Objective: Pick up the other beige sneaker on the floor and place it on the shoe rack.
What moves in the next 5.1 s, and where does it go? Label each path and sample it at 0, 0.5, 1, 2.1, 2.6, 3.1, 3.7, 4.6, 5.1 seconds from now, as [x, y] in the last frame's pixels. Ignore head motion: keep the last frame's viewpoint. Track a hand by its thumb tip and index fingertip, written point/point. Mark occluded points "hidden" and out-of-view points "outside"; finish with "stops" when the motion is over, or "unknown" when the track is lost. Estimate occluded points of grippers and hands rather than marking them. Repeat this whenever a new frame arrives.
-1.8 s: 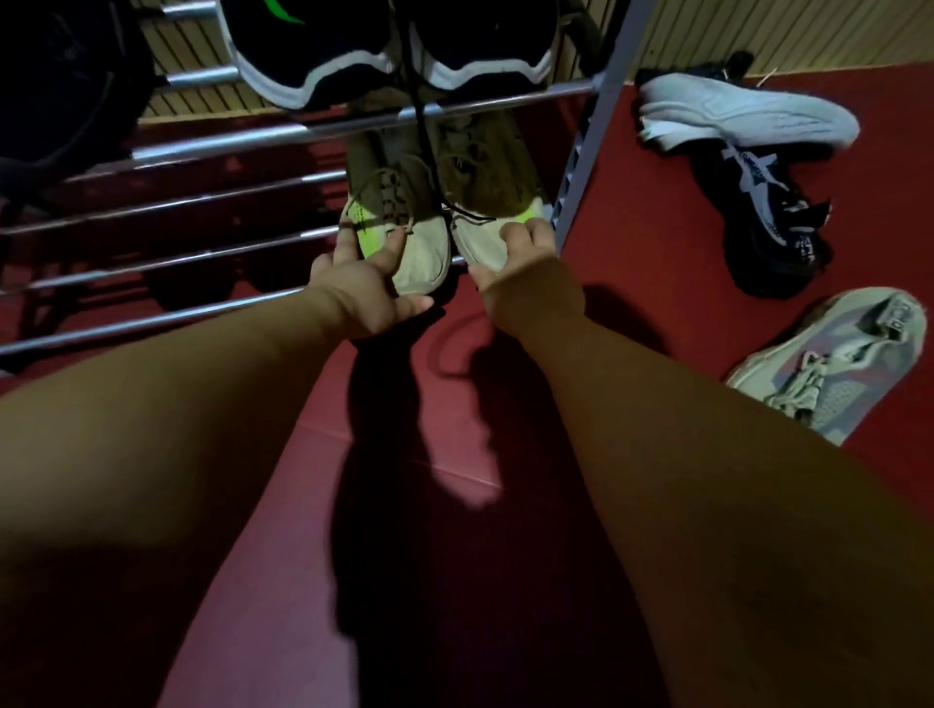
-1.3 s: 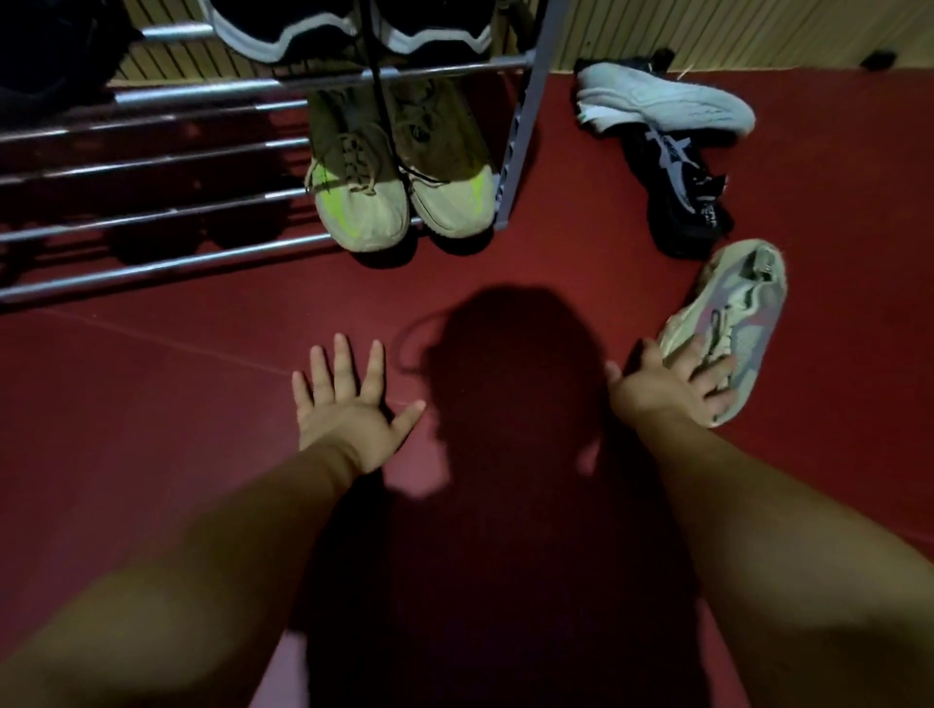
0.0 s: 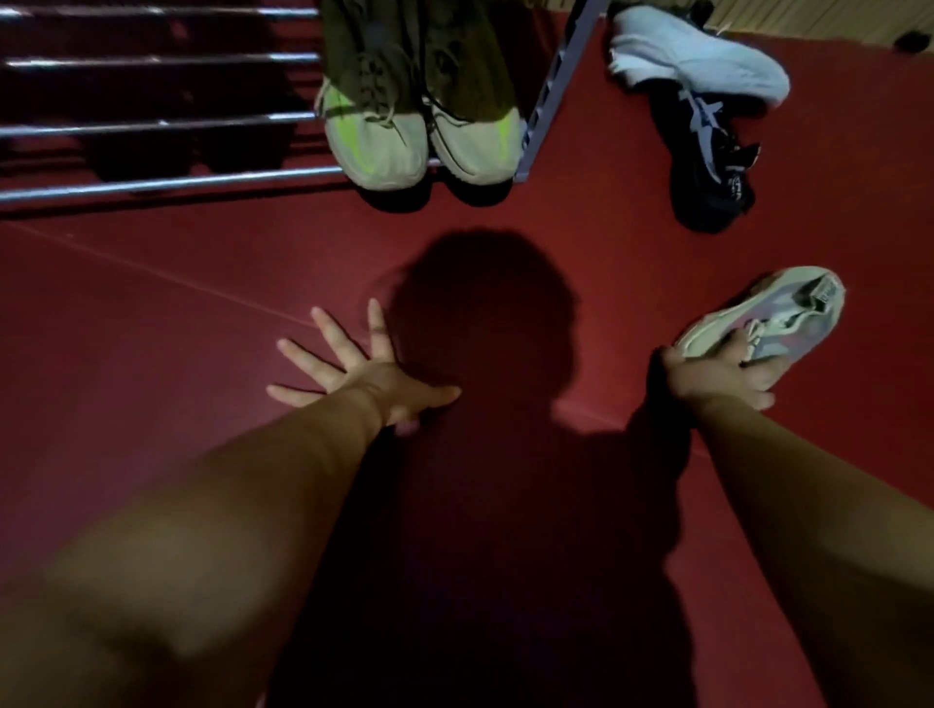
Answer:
beige sneaker with pink and gray pattern: [763, 324] [586, 349] [188, 356] outside outside outside outside [68, 436] [45, 422]
beige sneaker with pink and gray pattern: hidden hidden outside outside outside [194, 421] [234, 387] [304, 368] [278, 339]
left hand: [466, 391]/[376, 301] [433, 425]/[386, 321] [105, 588]/[68, 488] outside outside [142, 582]/[241, 454] [130, 458]/outside [215, 521]/[52, 436] [161, 510]/[39, 419]
right hand: [665, 349]/[739, 331] [514, 424]/[573, 364] [120, 516]/[193, 423] outside outside/[8, 497] [248, 578]/[292, 421] [242, 516]/[249, 391] [255, 524]/[299, 395] [224, 483]/[265, 361]

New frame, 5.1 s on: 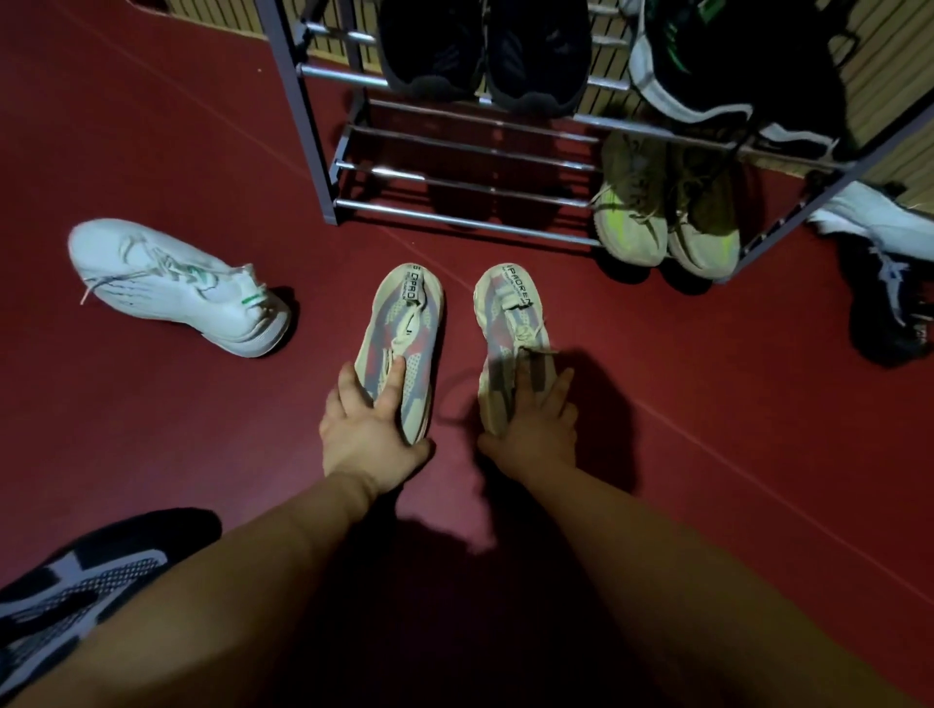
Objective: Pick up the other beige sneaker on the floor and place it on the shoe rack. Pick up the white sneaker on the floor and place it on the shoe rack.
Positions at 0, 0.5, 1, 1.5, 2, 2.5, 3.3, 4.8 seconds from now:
beige sneaker with pink and gray pattern: [400, 350] [392, 291] outside outside outside outside outside hidden
beige sneaker with pink and gray pattern: [515, 347] [565, 302] outside outside outside outside outside hidden
white sneaker with green accents: [178, 286] [178, 286] [178, 286] [178, 286] [178, 286] [178, 286] [178, 286] [365, 373]
left hand: [438, 434]/[397, 348] [450, 408]/[396, 298] [603, 251]/outside outside outside outside [259, 351]/[194, 256] [289, 389]/[262, 303]
right hand: [476, 432]/[529, 356] [510, 407]/[576, 318] [639, 208]/[865, 48] outside outside outside [429, 279]/[461, 208] [394, 397]/[393, 313]

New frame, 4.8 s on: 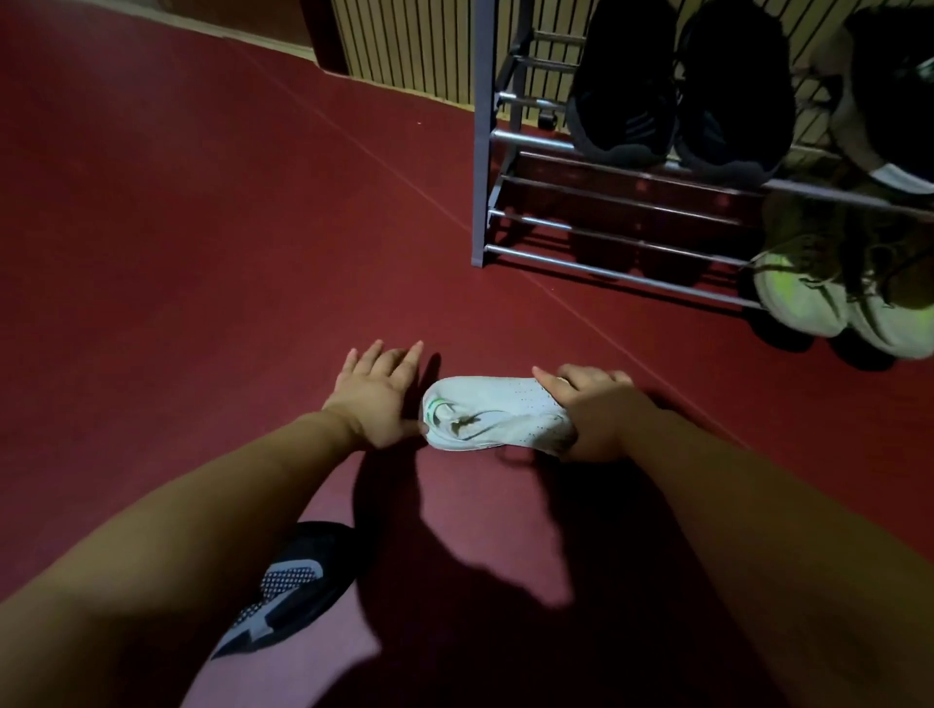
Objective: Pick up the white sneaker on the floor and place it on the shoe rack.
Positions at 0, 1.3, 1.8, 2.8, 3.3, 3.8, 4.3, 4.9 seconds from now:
white sneaker with green accents: [501, 413] [870, 550] stops
white sneaker with black outsole: outside outside outside outside outside outside outside [765, 493]
left hand: [434, 421]/[418, 336] outside outside outside outside outside outside [646, 405]/[623, 338]
right hand: [533, 443]/[536, 357] outside outside outside outside outside outside [774, 481]/[729, 488]

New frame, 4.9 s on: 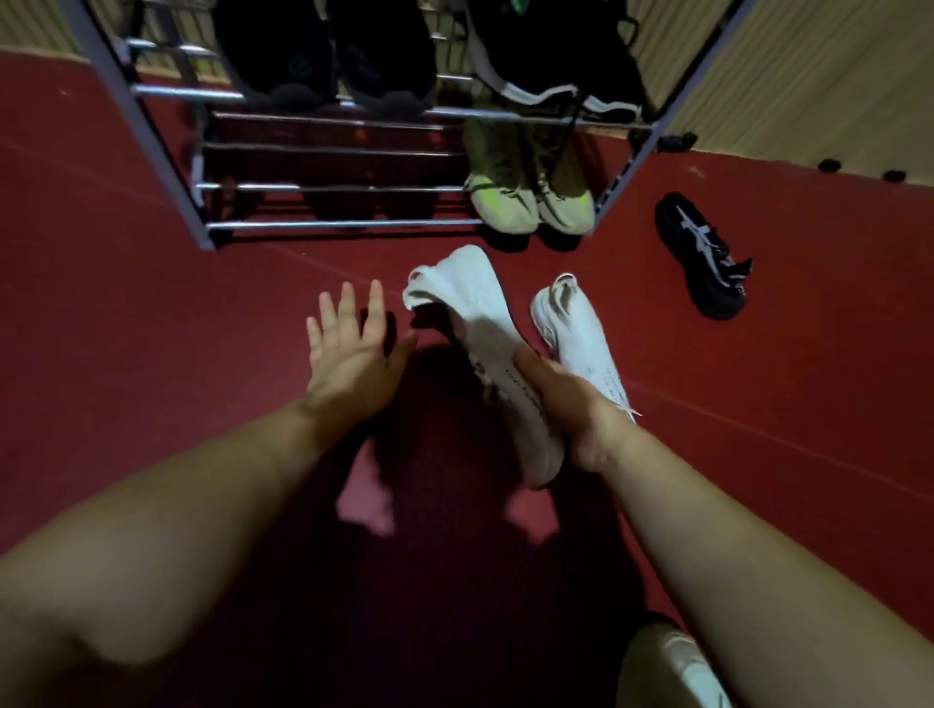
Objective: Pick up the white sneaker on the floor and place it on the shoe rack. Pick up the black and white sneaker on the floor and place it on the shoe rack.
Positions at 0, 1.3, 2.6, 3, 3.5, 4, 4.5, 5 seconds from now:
white sneaker with green accents: [584, 350] [574, 367] [447, 185] [437, 187] [447, 188] stops
white sneaker with black outsole: [489, 358] [430, 362] [346, 190] [362, 191] [385, 185] stops
black and white sneaker: [703, 254] [703, 254] [703, 254] [703, 254] [703, 254] [703, 254] [715, 250] [670, 307]
left hand: [409, 328]/[372, 276] [460, 464]/[449, 382] [388, 246]/[350, 183] [406, 262]/[363, 200] [411, 244]/[378, 180] [613, 369]/[574, 309] [624, 377]/[574, 306] [571, 399]/[549, 336]
right hand: [511, 350]/[490, 369] [546, 450]/[587, 405] [437, 235]/[460, 201] [419, 262]/[434, 201] [447, 247]/[460, 193] [683, 284]/[732, 248] [709, 302]/[729, 274] [654, 379]/[667, 345]

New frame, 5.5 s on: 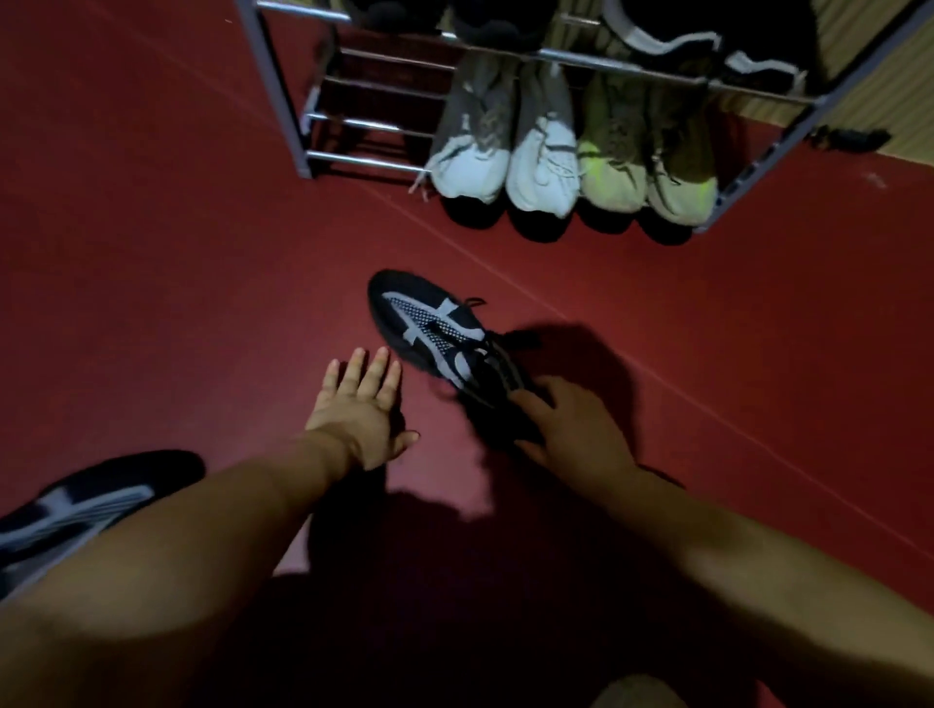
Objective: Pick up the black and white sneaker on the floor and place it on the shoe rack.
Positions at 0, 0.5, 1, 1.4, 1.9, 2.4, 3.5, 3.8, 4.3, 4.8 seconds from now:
black and white sneaker: [452, 347] [331, 334] [220, 370] [220, 370] [220, 370] [322, 379] [314, 300] [315, 306] [312, 306] [347, 176]
black and white sneaker: [80, 511] [80, 511] [77, 468] [382, 359] [443, 448] [443, 407] [437, 384] [441, 347] [459, 308] [488, 300]
left hand: [418, 427]/[395, 354] [192, 538]/[124, 422] [163, 477]/[112, 370] [388, 404]/[449, 404] [359, 404]/[339, 303] [340, 429]/[304, 354] [365, 391]/[338, 309] [359, 402]/[336, 315] [356, 375]/[330, 310] [354, 264]/[329, 188]
right hand: [530, 469]/[522, 411] [431, 374]/[427, 284] [433, 338]/[438, 261] [532, 352]/[567, 299] [473, 395]/[519, 346] [471, 360]/[494, 314] [348, 496]/[373, 411] [405, 456]/[396, 383] [437, 397]/[474, 330] [488, 388]/[478, 352]

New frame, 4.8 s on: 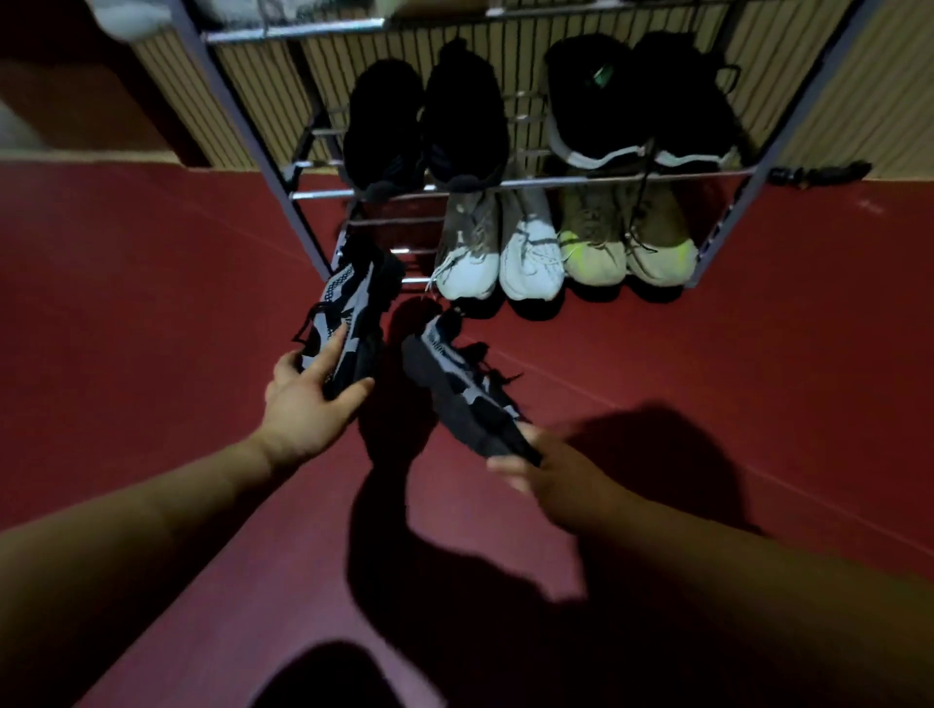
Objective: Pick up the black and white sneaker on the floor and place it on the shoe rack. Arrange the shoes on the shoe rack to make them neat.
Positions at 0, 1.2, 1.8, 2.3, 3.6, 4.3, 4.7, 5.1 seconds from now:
black and white sneaker: [347, 318] [346, 225] [345, 233] [346, 232] [333, 220] stops
black and white sneaker: [467, 391] [456, 251] [421, 238] [413, 247] hidden hidden hidden hidden
left hand: [367, 375]/[344, 320] [401, 253]/[377, 223] [374, 294]/[372, 247] [360, 281]/[367, 246] outside outside outside outside
right hand: [483, 464]/[473, 433] [449, 338]/[470, 275] [398, 272]/[404, 242] [388, 286]/[397, 249] [269, 38]/outside [296, 3]/outside [258, 29]/outside outside

